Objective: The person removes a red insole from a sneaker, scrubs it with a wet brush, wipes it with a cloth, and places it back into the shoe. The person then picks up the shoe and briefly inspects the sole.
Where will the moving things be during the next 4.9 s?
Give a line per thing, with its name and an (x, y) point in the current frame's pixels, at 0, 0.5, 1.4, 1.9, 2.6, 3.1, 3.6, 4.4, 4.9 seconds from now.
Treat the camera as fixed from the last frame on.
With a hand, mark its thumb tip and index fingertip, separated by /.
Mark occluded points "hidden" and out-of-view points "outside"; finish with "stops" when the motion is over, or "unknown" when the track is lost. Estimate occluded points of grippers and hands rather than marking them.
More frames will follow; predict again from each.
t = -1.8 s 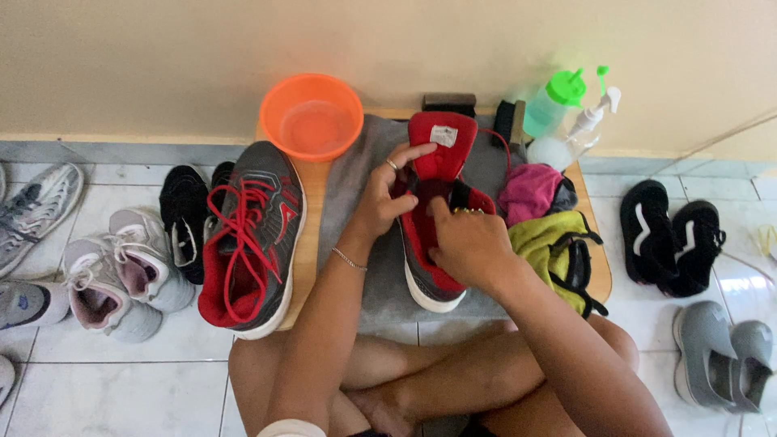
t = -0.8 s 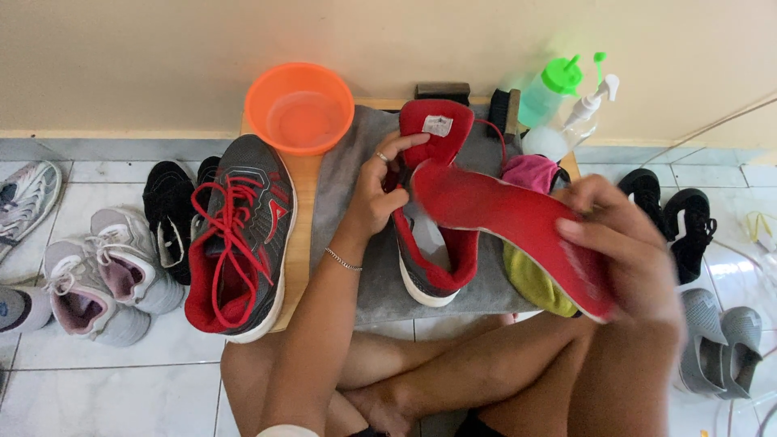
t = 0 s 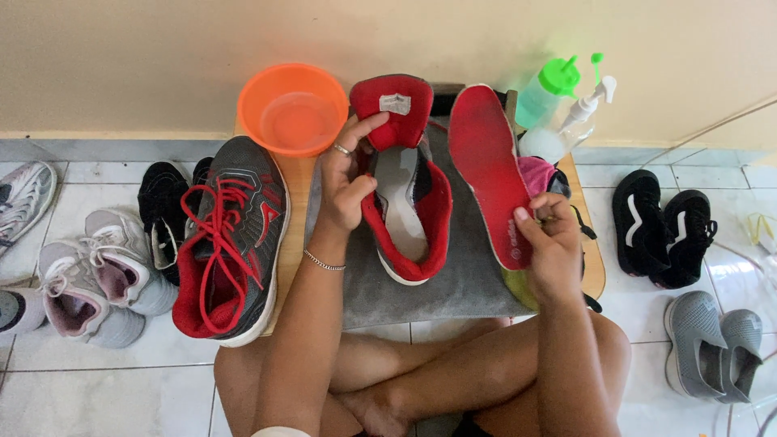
gray and red sneaker: (401, 185) (404, 174) (408, 163) (410, 164) (409, 155) (400, 155) (441, 114) (416, 133) (416, 133)
red insole: (492, 174) (477, 174) (473, 176) (472, 176) (481, 180) (503, 174) (558, 159) (463, 230) (409, 239)
left hand: (379, 189)/(389, 111) (380, 172)/(389, 104) (393, 161)/(405, 144) (408, 156)/(402, 175) (452, 239)/(422, 196) (359, 233)/(351, 212) (391, 165)/(391, 146) (405, 228)/(397, 198) (385, 261)/(391, 227)
right hand: (520, 211)/(535, 207) (502, 210)/(513, 211) (499, 216)/(510, 217) (500, 216)/(509, 218) (507, 216)/(518, 219) (522, 211)/(530, 215) (552, 229)/(564, 241) (468, 278)/(482, 278) (497, 206)/(510, 201)

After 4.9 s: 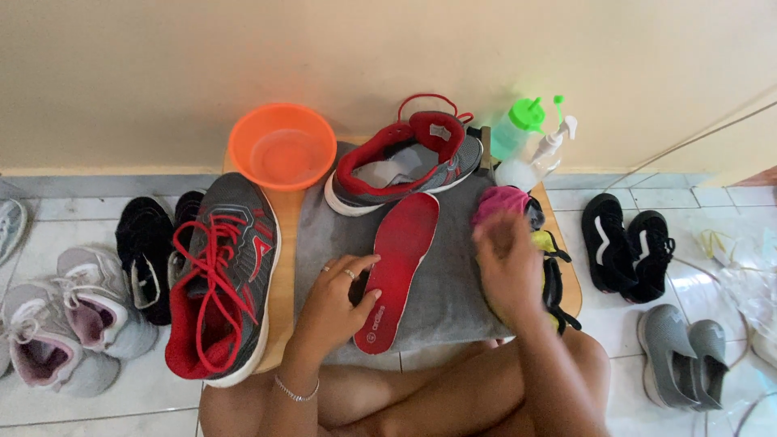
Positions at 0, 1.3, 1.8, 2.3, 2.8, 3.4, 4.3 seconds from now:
wooden brush with black bristles: hidden hidden hidden hidden (432, 93) (445, 94) (392, 108)
left hand: (376, 292)/(381, 258) (380, 295)/(388, 274) (383, 296)/(393, 274) stops
right hand: (479, 235)/(490, 230) (484, 130)/(473, 119) (423, 118)/(445, 136) (432, 122)/(425, 118) (451, 102)/(452, 82) (439, 129)/(454, 98) (380, 137)/(413, 97)

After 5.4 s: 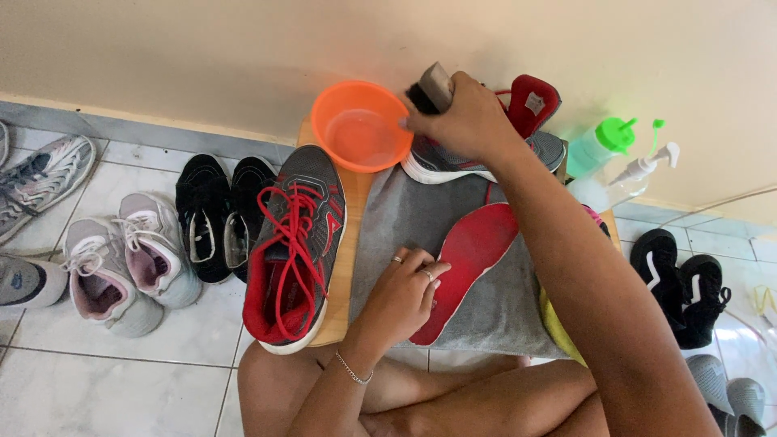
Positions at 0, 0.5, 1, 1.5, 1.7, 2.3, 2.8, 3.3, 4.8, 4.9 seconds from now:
wooden brush with black bristles: (430, 91) (355, 106) (351, 110) (367, 48) (360, 93) (369, 93) (482, 278) (485, 272) (499, 221) (485, 245)
left hand: (435, 283)/(452, 266) (432, 279)/(445, 265) (434, 279)/(445, 262) (435, 280)/(443, 261) (434, 279)/(440, 261) (439, 318)/(445, 273) (423, 299)/(430, 277) (419, 335)/(427, 283) (421, 342)/(423, 281) (422, 342)/(423, 281)
right hand: (403, 120)/(442, 100) (366, 118)/(377, 102) (356, 120)/(370, 107) (361, 47)/(386, 26) (356, 110)/(378, 92) (379, 116)/(378, 68) (489, 290)/(474, 266) (460, 292)/(489, 242) (484, 240)/(517, 227) (466, 267)/(497, 248)

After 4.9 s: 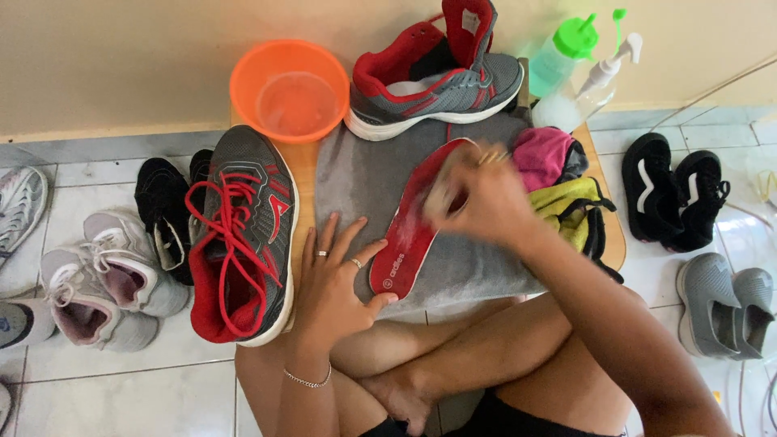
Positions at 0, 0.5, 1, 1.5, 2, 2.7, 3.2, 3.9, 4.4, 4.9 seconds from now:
red insole: (415, 221) (421, 206) (415, 223) (416, 222) (412, 226) (418, 217) stops
wooden brush with black bristles: (444, 192) (415, 242) (429, 185) (443, 156) (418, 191) (452, 151) (431, 225) (462, 176) (447, 196) (443, 212)
right hand: (429, 219)/(458, 193) (407, 284)/(420, 237) (415, 208)/(439, 178) (425, 178)/(453, 147) (400, 210)/(416, 171) (434, 166)/(461, 135) (412, 257)/(420, 206) (446, 195)/(472, 150) (426, 216)/(444, 167) (417, 238)/(445, 185)

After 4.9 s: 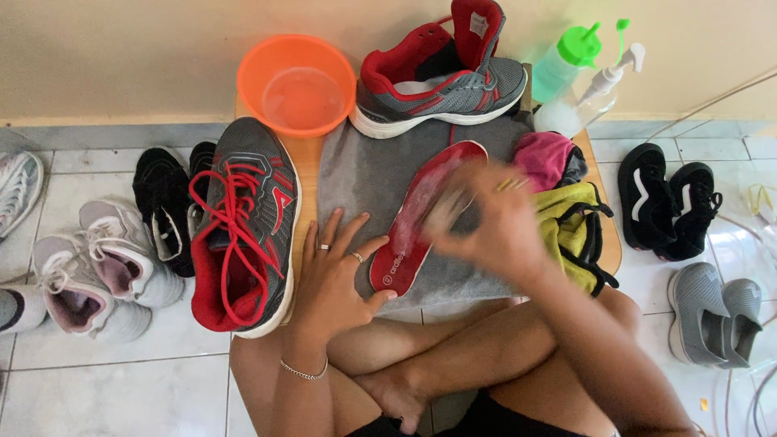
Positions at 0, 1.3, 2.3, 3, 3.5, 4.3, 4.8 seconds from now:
wooden brush with black bristles: (447, 211) (390, 264) (396, 292) (392, 281) (410, 251) (429, 243) (449, 171)
left hand: (393, 300)/(387, 239) (386, 304)/(383, 241) (374, 306)/(387, 240) (368, 268)/(387, 244) (368, 266)/(388, 245) (376, 273)/(377, 229) (375, 262)/(390, 238)
right hand: (420, 236)/(449, 185) (377, 290)/(390, 243) (385, 335)/(392, 284) (381, 325)/(386, 270) (398, 275)/(413, 229) (413, 259)/(433, 203) (436, 192)/(456, 154)

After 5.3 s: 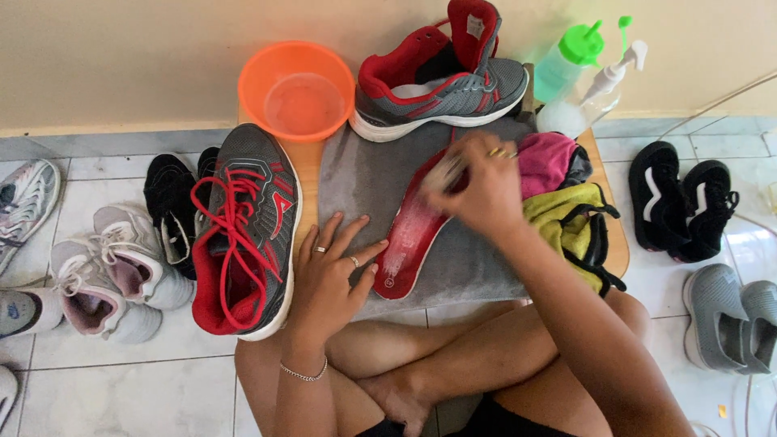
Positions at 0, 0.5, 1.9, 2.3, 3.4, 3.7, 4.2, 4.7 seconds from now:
wooden brush with black bristles: (444, 174) (403, 220) (461, 194) (461, 207) (462, 194) (497, 160) (456, 162) (437, 168)
left hand: (374, 267)/(388, 244) (374, 270)/(384, 248) (377, 283)/(405, 256) (404, 288)/(412, 265) stops
right hand: (429, 194)/(450, 156) (383, 255)/(393, 202) (444, 213)/(463, 172) (446, 231)/(461, 187) (440, 214)/(464, 172) (476, 177)/(504, 139) (436, 185)/(469, 157) (420, 188)/(455, 162)

